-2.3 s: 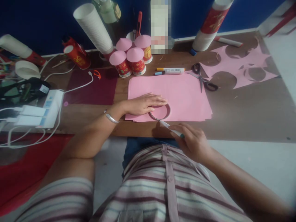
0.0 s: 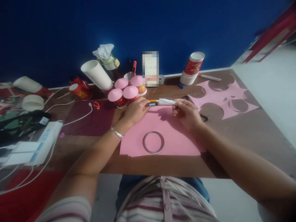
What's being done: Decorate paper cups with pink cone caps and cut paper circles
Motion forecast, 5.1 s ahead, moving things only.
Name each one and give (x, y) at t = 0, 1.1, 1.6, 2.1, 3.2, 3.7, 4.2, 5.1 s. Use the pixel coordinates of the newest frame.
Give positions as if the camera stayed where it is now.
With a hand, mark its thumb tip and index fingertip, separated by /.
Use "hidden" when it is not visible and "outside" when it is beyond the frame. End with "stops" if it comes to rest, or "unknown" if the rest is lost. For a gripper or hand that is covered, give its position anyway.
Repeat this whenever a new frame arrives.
white marker pen: (168, 102) (167, 108) (164, 111) (137, 114) (164, 106) stops
thin tape ring: (153, 142) (153, 142) (153, 142) (153, 142) (154, 141) (165, 123) (174, 108) (166, 101)
left hand: (149, 107)/(151, 104) (152, 109)/(153, 109) (156, 112)/(156, 110) (129, 117)/(130, 115) (148, 115)/(149, 115) (143, 122)/(145, 122) (143, 122)/(145, 121) (147, 118)/(147, 110)
right hand: (176, 102)/(175, 103) (170, 106)/(169, 108) (168, 108)/(167, 109) (168, 113)/(166, 114) (158, 142)/(159, 138) (171, 130)/(174, 132) (175, 115)/(176, 117) (168, 108)/(169, 111)

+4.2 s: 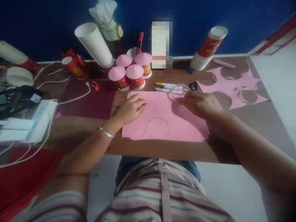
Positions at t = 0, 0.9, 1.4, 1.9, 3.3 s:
thin tape ring: (180, 93) (174, 85) (194, 79) (190, 76) (120, 102)
left hand: (146, 105)/(148, 104) (150, 102)/(151, 93) (145, 104)/(146, 94) (133, 112)/(130, 100) (132, 125)/(128, 119)
right hand: (182, 100)/(181, 103) (175, 92)/(175, 95) (193, 86)/(194, 88) (189, 83)/(189, 86) (152, 121)/(153, 116)

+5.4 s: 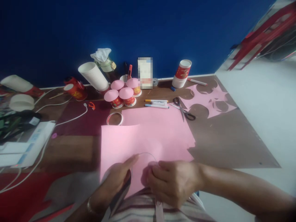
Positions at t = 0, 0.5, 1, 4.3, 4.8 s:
pink paper sheet with traced circle: (144, 154) (145, 136) hidden hidden hidden
black-handled scissors: (181, 109) hidden hidden (186, 98) (186, 109)
right hand: (153, 190)/(159, 185) (169, 106)/(165, 105) (155, 103)/(150, 99) (178, 110)/(181, 106) (174, 121)/(181, 115)

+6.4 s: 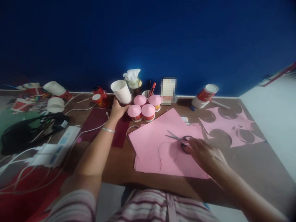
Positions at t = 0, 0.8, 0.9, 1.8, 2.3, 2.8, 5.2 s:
green bottle with tissue on top: (135, 84) (135, 84) (135, 84) (135, 84) (135, 84) (134, 84) (128, 79)

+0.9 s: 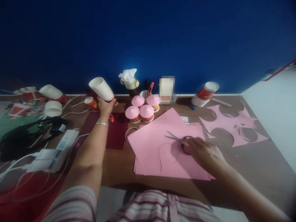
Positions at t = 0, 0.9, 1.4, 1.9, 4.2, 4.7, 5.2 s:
green bottle with tissue on top: (132, 85) (132, 85) (132, 85) (131, 85) (120, 82) stops
left hand: (115, 100)/(103, 95) (115, 104)/(104, 98) (117, 101)/(109, 101) (136, 94)/(132, 87) (114, 97)/(102, 93) (113, 103)/(104, 96) (127, 99)/(127, 97)

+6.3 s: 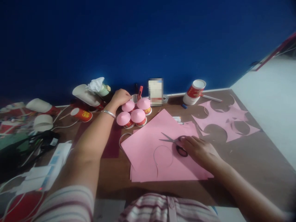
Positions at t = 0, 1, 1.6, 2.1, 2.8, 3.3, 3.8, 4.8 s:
white cup holding pens: (136, 98) (128, 85) (171, 95) (174, 97) stops
red cup with pink cone cap: (129, 107) (129, 107) (129, 107) (129, 107) (129, 107) (129, 107) (129, 107) (126, 101)
red and gold cup with pink cone cap: (144, 106) (144, 106) (144, 106) (144, 106) (144, 106) (144, 106) (144, 106) (138, 100)
left hand: (132, 98)/(130, 101) (122, 81)/(122, 82) (167, 92)/(165, 97) (171, 94)/(170, 97) (173, 90)/(171, 96) (125, 101)/(123, 96) (121, 112)/(119, 107) (128, 110)/(124, 105)

